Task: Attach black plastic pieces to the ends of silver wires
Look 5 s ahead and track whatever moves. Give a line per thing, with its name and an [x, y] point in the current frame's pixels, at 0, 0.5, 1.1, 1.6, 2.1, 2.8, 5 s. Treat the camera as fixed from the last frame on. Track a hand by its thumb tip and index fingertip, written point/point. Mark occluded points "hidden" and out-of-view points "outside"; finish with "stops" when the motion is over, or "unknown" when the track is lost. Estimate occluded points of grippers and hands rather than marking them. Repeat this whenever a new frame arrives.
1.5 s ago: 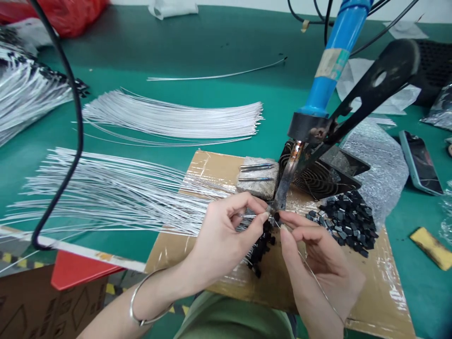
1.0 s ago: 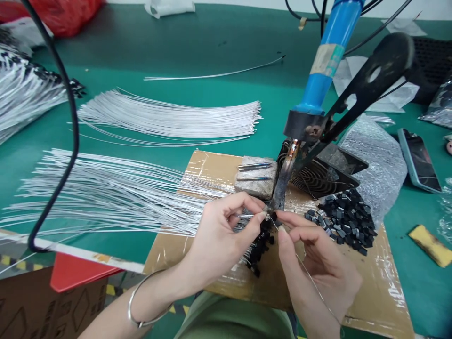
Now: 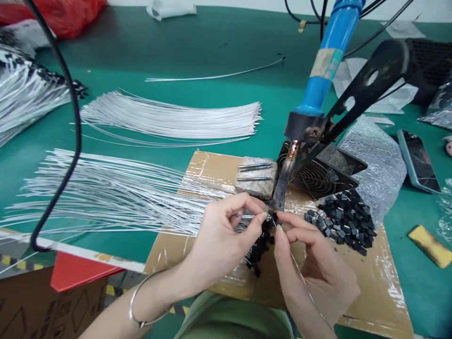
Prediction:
thin solder wire: [301, 275] [302, 276] [302, 274] [302, 274] [375, 253] [373, 256] hidden
pair of silver wires: hidden hidden hidden hidden hidden [167, 142] [117, 167]
left hand: [264, 213]/[266, 223] [265, 213]/[267, 223] [264, 215]/[266, 224] [263, 215]/[265, 223] [240, 212]/[248, 209] [229, 136]/[229, 126] [210, 200]/[203, 209]
right hand: [280, 233]/[279, 242] [278, 235]/[279, 240] [277, 233]/[279, 239] [277, 233]/[278, 241] [390, 248]/[365, 240] [394, 247]/[355, 238] [346, 258]/[318, 259]

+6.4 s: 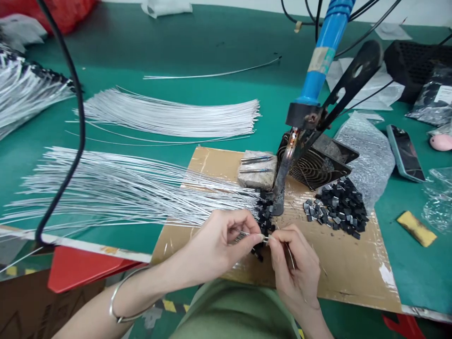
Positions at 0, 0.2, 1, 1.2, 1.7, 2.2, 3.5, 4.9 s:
thin solder wire: [291, 257] [319, 262] [302, 257] [303, 256] [309, 257] [307, 256] [302, 255] [307, 254]
pair of silver wires: [240, 235] [242, 231] [246, 229] [246, 230] [248, 232] [247, 230] [247, 226] [249, 230]
left hand: [264, 235]/[254, 245] [264, 228]/[256, 238] [264, 226]/[258, 238] [265, 227]/[258, 239] [267, 232]/[259, 243] [268, 231]/[259, 239] [268, 225]/[261, 235] [263, 227]/[261, 238]
right hand: [274, 238]/[269, 250] [300, 228]/[286, 242] [275, 233]/[267, 229] [274, 232]/[267, 232] [274, 234]/[267, 239] [276, 233]/[267, 237] [271, 232]/[266, 231] [277, 233]/[270, 237]

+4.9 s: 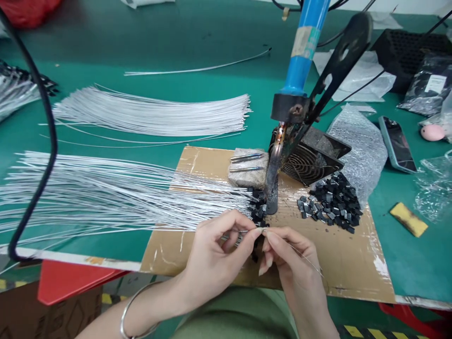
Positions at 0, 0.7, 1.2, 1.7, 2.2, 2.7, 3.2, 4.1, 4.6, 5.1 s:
thin solder wire: [300, 254] [299, 256] [302, 255] [312, 265] [329, 266] [322, 251] [306, 260] [294, 244] [299, 252] [302, 247]
pair of silver wires: [240, 233] [241, 233] [240, 234] [240, 232] [238, 231] [238, 229] [240, 230] [241, 219] [240, 209] [240, 200]
small black plastic piece: hidden hidden hidden hidden [306, 210] [287, 227] [264, 229] [264, 218] [264, 208] [264, 199]
left hand: [255, 228]/[253, 240] [256, 229]/[252, 242] [255, 230]/[253, 241] [255, 228]/[253, 238] [254, 228]/[255, 235] [254, 226]/[253, 234] [262, 229]/[260, 238] [259, 217]/[258, 225] [258, 207]/[257, 217] [259, 200]/[258, 206]
right hand: [269, 234]/[263, 238] [267, 234]/[261, 238] [268, 233]/[263, 239] [282, 232]/[268, 230] [307, 214]/[303, 214] [285, 223]/[286, 222] [268, 225]/[264, 227] [298, 230]/[296, 255] [280, 223]/[281, 239] [277, 215]/[282, 226]

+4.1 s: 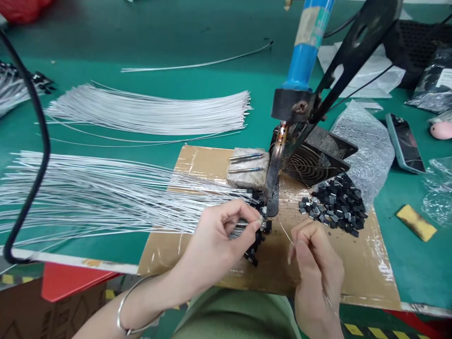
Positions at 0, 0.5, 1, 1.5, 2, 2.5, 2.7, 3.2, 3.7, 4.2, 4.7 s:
thin solder wire: [295, 250] [301, 261] [304, 255] [307, 252] [308, 254] [307, 255] [308, 255] [306, 256] [303, 259] stops
pair of silver wires: [240, 223] [239, 213] [239, 204] stops
small black plastic piece: [264, 222] [264, 211] [264, 203] stops
left hand: [259, 221]/[258, 230] [258, 211]/[257, 221] [259, 203]/[258, 209] [257, 201]/[256, 208] [257, 201]/[256, 208] [258, 201]/[257, 207] [258, 200]/[257, 208] stops
right hand: [299, 236]/[297, 261] [280, 228]/[282, 245] [278, 219]/[283, 231] [279, 217]/[284, 232] [279, 219]/[284, 234] [278, 218]/[283, 233] [278, 218]/[283, 231] [278, 220]/[283, 233] [276, 219]/[280, 232] stops

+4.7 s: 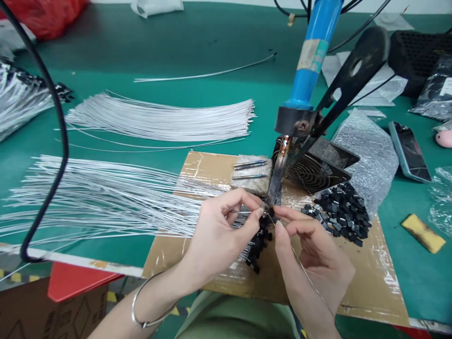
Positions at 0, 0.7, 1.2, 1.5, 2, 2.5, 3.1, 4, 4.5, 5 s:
right hand: [279, 227]/[279, 238] [278, 227]/[278, 238] [276, 228]/[277, 238] [276, 227]/[276, 236] [276, 227]/[276, 237] [275, 226]/[275, 236] [275, 227]/[276, 235] [274, 227]/[275, 232] [274, 229]/[275, 232] [289, 225]/[288, 233]

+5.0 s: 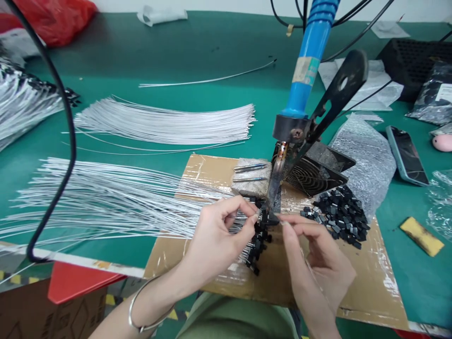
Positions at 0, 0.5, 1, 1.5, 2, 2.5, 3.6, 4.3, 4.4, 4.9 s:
thin solder wire: [308, 266] [357, 245] [350, 246] [357, 261] [302, 280] [293, 278] [299, 274] [302, 271] stops
pair of silver wires: hidden hidden [156, 144] [118, 157] [197, 227] [225, 237] [240, 239] stops
left hand: [253, 215]/[255, 224] [213, 164]/[214, 164] [212, 142]/[209, 143] [203, 173]/[198, 179] [227, 229]/[218, 242] [236, 241]/[235, 245] [263, 238]/[252, 250] [264, 243]/[251, 255] [263, 243]/[252, 257] [265, 241]/[254, 252]
right hand: [287, 226]/[287, 234] [370, 238]/[347, 237] [359, 237]/[337, 236] [383, 256]/[338, 243] [273, 245]/[264, 261] [265, 246]/[263, 265] [267, 243]/[260, 243] [266, 244]/[259, 248] [267, 244]/[259, 249] [268, 242]/[261, 246]

